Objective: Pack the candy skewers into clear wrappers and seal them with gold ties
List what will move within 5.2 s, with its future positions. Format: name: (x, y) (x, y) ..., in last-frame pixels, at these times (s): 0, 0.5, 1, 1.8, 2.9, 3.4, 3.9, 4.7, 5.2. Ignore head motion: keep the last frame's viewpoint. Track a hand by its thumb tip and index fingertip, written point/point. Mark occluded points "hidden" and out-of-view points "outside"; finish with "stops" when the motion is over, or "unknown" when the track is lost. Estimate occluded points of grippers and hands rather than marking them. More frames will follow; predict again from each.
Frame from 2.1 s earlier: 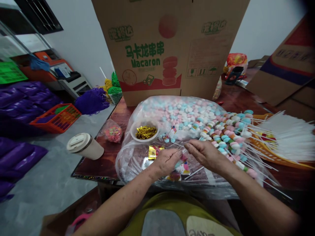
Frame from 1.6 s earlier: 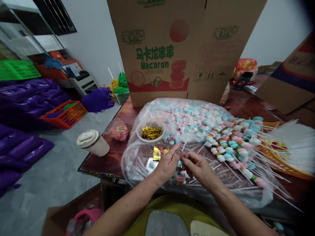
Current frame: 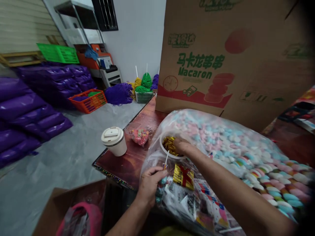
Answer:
pastel candy skewer: (161, 184) (162, 179) (188, 188) (203, 227) (203, 175) hidden hidden hidden hidden
clear printed wrapper: (161, 187) (161, 184) (187, 192) (202, 233) (204, 172) hidden hidden hidden hidden
gold twist tie: hidden (178, 143) (191, 170) (204, 200) (200, 194) hidden hidden hidden hidden
left hand: (168, 170)/(167, 172) (166, 166)/(166, 167) (194, 172)/(193, 169) (208, 212)/(204, 204) (208, 195)/(209, 192) (196, 184)/(193, 187) (211, 179)/(208, 170) (232, 180)/(229, 179) (212, 186)/(209, 183)

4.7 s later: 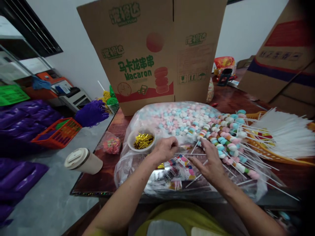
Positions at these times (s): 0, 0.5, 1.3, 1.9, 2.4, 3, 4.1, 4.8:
clear printed wrapper: hidden hidden hidden hidden (162, 172) (180, 162) (170, 165) (166, 179)
pastel candy skewer: hidden hidden hidden hidden hidden hidden (197, 161) (187, 176)
stack of gold and clear wrappers: (161, 168) (161, 168) (158, 165) (155, 169) (151, 174) stops
left hand: (177, 148)/(177, 148) (162, 159)/(161, 158) (164, 196)/(165, 194) (165, 197)/(166, 196) (161, 174)/(160, 177) (174, 166)/(173, 172) (162, 166)/(166, 168) unknown
right hand: (191, 155)/(194, 143) (168, 157)/(170, 161) (161, 160)/(155, 154) (159, 163)/(157, 161) (174, 158)/(168, 150) (190, 151)/(193, 163) (238, 163)/(216, 160) (218, 170)/(203, 171)

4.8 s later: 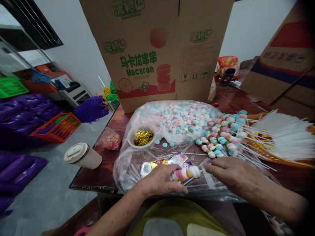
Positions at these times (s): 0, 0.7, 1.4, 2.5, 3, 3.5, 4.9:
clear printed wrapper: (165, 175) (159, 191) (154, 169) (122, 168) (130, 170) (139, 182) (149, 166)
pastel candy skewer: (186, 173) (162, 190) (153, 171) (122, 168) (130, 170) (139, 182) (149, 166)
gold twist tie: hidden hidden hidden hidden (130, 160) (142, 167) (158, 160)
right hand: (217, 169)/(202, 169) (190, 175)/(188, 180) (157, 169)/(161, 174) (130, 137)/(135, 142) (131, 158)/(135, 162) (139, 170)/(152, 173) (161, 166)/(162, 171)

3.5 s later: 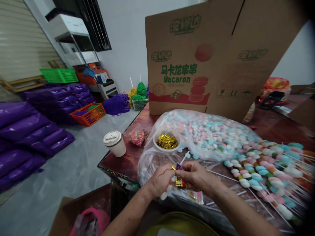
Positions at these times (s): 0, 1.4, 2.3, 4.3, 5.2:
clear printed wrapper: (170, 182) (185, 170) (193, 147) hidden hidden
pastel candy skewer: (170, 182) (185, 170) (193, 148) hidden hidden
gold twist tie: (174, 168) (194, 167) (187, 160) hidden hidden
clear printed wrapper: hidden hidden hidden (194, 173) (218, 177)
left hand: (175, 173)/(176, 178) (191, 170)/(183, 158) (163, 148)/(179, 163) (191, 173)/(193, 166) (216, 180)/(214, 178)
right hand: (173, 171)/(182, 178) (200, 174)/(200, 179) (190, 163)/(192, 170) unknown

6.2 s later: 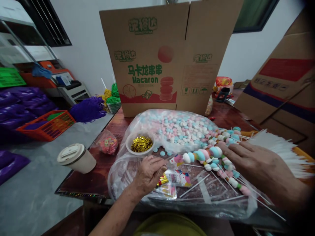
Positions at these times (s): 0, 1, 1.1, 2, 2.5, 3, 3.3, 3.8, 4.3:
clear printed wrapper: (174, 161) (178, 177) (179, 186) (171, 184) (172, 189) (172, 198) (167, 186) (169, 180) (175, 201)
pastel candy skewer: hidden (192, 174) (188, 183) (177, 183) (179, 189) (175, 196) (170, 186) (175, 180) (179, 199)
left hand: (165, 169)/(170, 165) (182, 186)/(180, 179) (189, 202)/(184, 191) (176, 200)/(177, 177) (172, 207)/(170, 193) (187, 223)/(180, 206) (176, 203)/(168, 190) (177, 198)/(167, 180) (182, 224)/(179, 215)

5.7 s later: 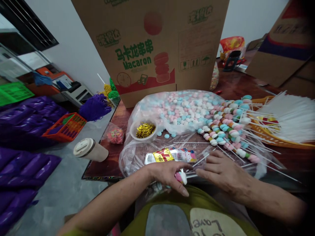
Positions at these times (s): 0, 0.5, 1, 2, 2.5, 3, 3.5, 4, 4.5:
clear printed wrapper: (176, 178) (178, 167) (178, 162) (172, 166) (165, 168) (166, 177) (162, 170) (129, 167) (135, 163)
pastel candy skewer: (179, 178) (183, 166) (183, 162) (173, 166) (165, 168) (166, 177) (162, 170) (129, 167) (135, 163)
left hand: (189, 200)/(196, 170) (181, 180)/(180, 171) (178, 173)/(162, 167) (180, 163)/(182, 168) (170, 156)/(173, 164) (174, 162)/(175, 169) (167, 168)/(165, 174) (133, 159)/(136, 164) (133, 151)/(137, 154)
right hand: (204, 174)/(197, 174) (215, 158)/(208, 163) (221, 164)/(220, 171) (194, 160)/(196, 165) (183, 150)/(181, 145) (171, 160)/(175, 169) (174, 167)/(170, 168) (136, 137)/(143, 141) (139, 134)/(144, 138)

